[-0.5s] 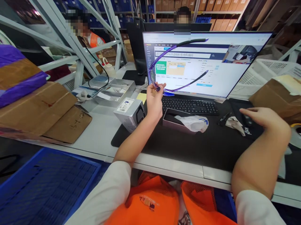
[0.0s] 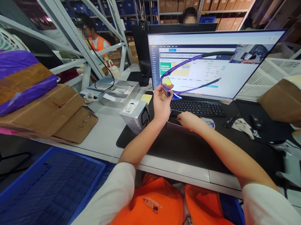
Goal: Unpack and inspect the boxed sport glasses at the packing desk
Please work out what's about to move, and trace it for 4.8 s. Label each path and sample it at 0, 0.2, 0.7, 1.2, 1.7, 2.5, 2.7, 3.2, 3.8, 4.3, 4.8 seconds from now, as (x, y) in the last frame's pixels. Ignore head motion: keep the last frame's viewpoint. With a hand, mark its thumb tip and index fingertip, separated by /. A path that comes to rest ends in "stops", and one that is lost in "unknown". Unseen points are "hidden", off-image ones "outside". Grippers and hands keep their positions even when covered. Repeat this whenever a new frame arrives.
purple sport glasses: (170, 84) (170, 84) (174, 87) (171, 84) (170, 84) (171, 84) (172, 84) (171, 83) (186, 97) (188, 100) (175, 90)
white protective lens strip: hidden hidden hidden hidden hidden hidden hidden (174, 126) (203, 104) (213, 107) (226, 109)
open white box tray: (176, 124) (177, 126) (179, 126) (178, 125) (178, 125) (179, 126) (180, 128) (184, 129) stops
left hand: (172, 89)/(166, 86) (173, 90)/(167, 86) (177, 93)/(169, 87) (173, 90)/(166, 85) (172, 88)/(165, 84) (173, 89)/(165, 85) (173, 89)/(166, 84) (172, 89)/(165, 85) (175, 90)/(178, 91) (185, 97)/(183, 94) (170, 91)/(165, 84)
right hand: (179, 120)/(177, 121) (178, 124)/(178, 123) (174, 123)/(176, 123) (175, 127)/(174, 126) (176, 125)/(174, 128) (176, 130)/(172, 132) (177, 132)/(176, 133) (177, 124)/(176, 127) (207, 98)/(205, 101) (211, 102)/(207, 97) (225, 97)/(225, 98)

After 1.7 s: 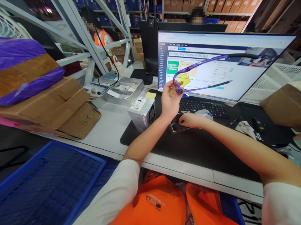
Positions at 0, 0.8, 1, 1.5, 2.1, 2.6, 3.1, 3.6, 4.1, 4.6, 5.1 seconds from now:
purple sport glasses: (182, 82) (182, 82) (183, 82) (182, 81) (195, 97) (197, 99) (186, 88) (188, 90) (188, 91) (190, 95) (199, 106)
white protective lens strip: hidden hidden hidden (180, 125) (211, 105) (222, 107) (235, 110) (244, 109) (245, 111) (245, 111) (238, 107)
open white box tray: (182, 124) (183, 126) (184, 128) (188, 129) stops
left hand: (184, 87)/(176, 82) (185, 87)/(176, 83) (185, 88)/(177, 83) (184, 88)/(176, 83) (186, 89)/(187, 90) (196, 96)/(192, 93) (182, 89)/(176, 82) (188, 91)/(183, 82) (190, 93)/(185, 82) (191, 96)/(186, 83) (201, 106)/(196, 94)
right hand: (181, 124)/(178, 127) (180, 129)/(177, 131) (182, 131)/(180, 132) (183, 124)/(181, 126) (216, 98)/(213, 102) (220, 102)/(216, 97) (236, 98)/(234, 99) (246, 98)/(247, 93) (251, 96)/(249, 94) (249, 96)/(246, 94) (241, 98)/(239, 95)

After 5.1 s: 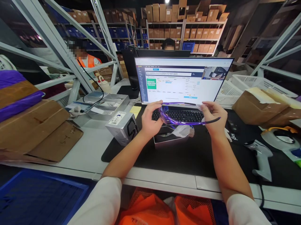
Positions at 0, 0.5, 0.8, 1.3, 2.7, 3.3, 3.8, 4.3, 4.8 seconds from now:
purple sport glasses: (169, 116) (173, 127) (169, 113) (171, 114) (173, 112) (169, 109) (160, 103) (161, 101) (172, 112)
white protective lens strip: (202, 114) (204, 127) (204, 128) (207, 98) (176, 112) (171, 105) (162, 101) (162, 98) hidden
thin white sleeve bag: (182, 131) (182, 131) (182, 131) (182, 131) (182, 131) (182, 131) (181, 130) (203, 110) (178, 121)
left hand: (167, 116)/(162, 106) (170, 123)/(168, 114) (165, 115)/(162, 107) (165, 105)/(163, 108) (173, 113)/(169, 109) (169, 109)/(165, 108) (161, 104)/(157, 103) (161, 104)/(159, 102) (171, 117)/(168, 110)
right hand: (202, 106)/(201, 103) (194, 116)/(191, 116) (194, 121)/(191, 120) (191, 118)/(187, 108) (186, 116)/(184, 112) (184, 116)/(180, 112) (184, 123)/(184, 125) (204, 115)/(206, 116) (181, 113)/(184, 117)

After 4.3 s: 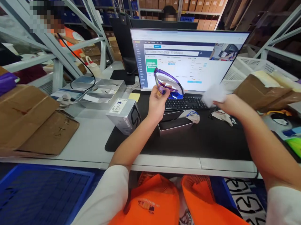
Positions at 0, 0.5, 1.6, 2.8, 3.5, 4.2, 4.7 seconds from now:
purple sport glasses: (169, 85) (183, 96) (183, 104) (192, 110) (184, 108) hidden hidden
thin white sleeve bag: (213, 95) (191, 106) (191, 106) (191, 110) (184, 112) (206, 107) (220, 113)
left hand: (170, 88)/(166, 86) (184, 102)/(177, 95) (183, 107)/(176, 97) (182, 109)/(174, 116) (171, 104)/(166, 111) (183, 102)/(183, 105) (192, 115)/(194, 115)
right hand: (211, 100)/(212, 102) (191, 98)/(194, 102) (196, 102)/(193, 111) (193, 99)/(196, 107) (191, 98)/(195, 108) (205, 94)/(199, 97) (212, 97)/(212, 103)

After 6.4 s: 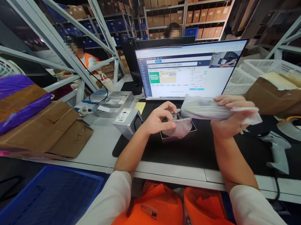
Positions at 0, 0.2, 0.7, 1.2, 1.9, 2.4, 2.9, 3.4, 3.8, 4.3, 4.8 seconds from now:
thin white sleeve bag: (212, 109) (200, 119) (181, 113) (182, 123) (182, 119) (178, 120) (185, 123) (184, 124) (183, 121) (181, 116) (179, 110)
grey pouch with blue drawstring: (179, 127) (173, 129) (164, 127) (166, 134) (179, 118) (178, 123) (189, 127) (186, 125) (183, 122) (183, 117) (183, 115)
left hand: (178, 127)/(171, 125) (178, 119)/(172, 120) (168, 111)/(166, 111) (176, 115)/(174, 116) (173, 113)/(180, 111) (182, 120)/(180, 116) (182, 117)/(184, 117) (188, 128)/(181, 121) (181, 116)/(176, 116) (177, 114)/(179, 109) (175, 104)/(172, 107)
right hand: (252, 109)/(223, 107) (246, 132)/(209, 125) (191, 110)/(180, 105) (182, 119)/(178, 120) (176, 117)/(184, 119) (176, 124)/(179, 114) (183, 125)/(188, 120) (187, 118)/(187, 123) (192, 127)/(188, 115) (195, 114)/(199, 121) (207, 99)/(207, 108)

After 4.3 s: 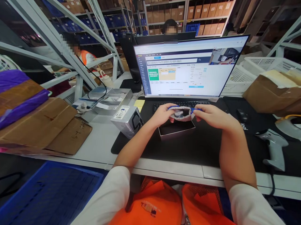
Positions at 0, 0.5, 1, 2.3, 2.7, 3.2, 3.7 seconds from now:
thin white sleeve bag: (179, 114) (177, 108) hidden hidden hidden hidden hidden
grey pouch with blue drawstring: (182, 115) (181, 112) (185, 105) (191, 117) (209, 120) (203, 130) (219, 119)
black glasses case: (176, 128) (176, 128) (176, 128) (176, 128) (181, 123) (172, 115) (184, 135)
left hand: (175, 111)/(177, 106) (173, 101)/(171, 104) (146, 86)/(149, 100) (168, 113)/(173, 107) (182, 129)/(175, 129) (171, 110)/(169, 111) (192, 148)/(190, 151)
right hand: (193, 111)/(197, 119) (205, 96)/(205, 106) (226, 87)/(229, 96) (195, 107)/(193, 105) (201, 104)/(202, 106) (188, 119)/(186, 117) (214, 100)/(213, 100)

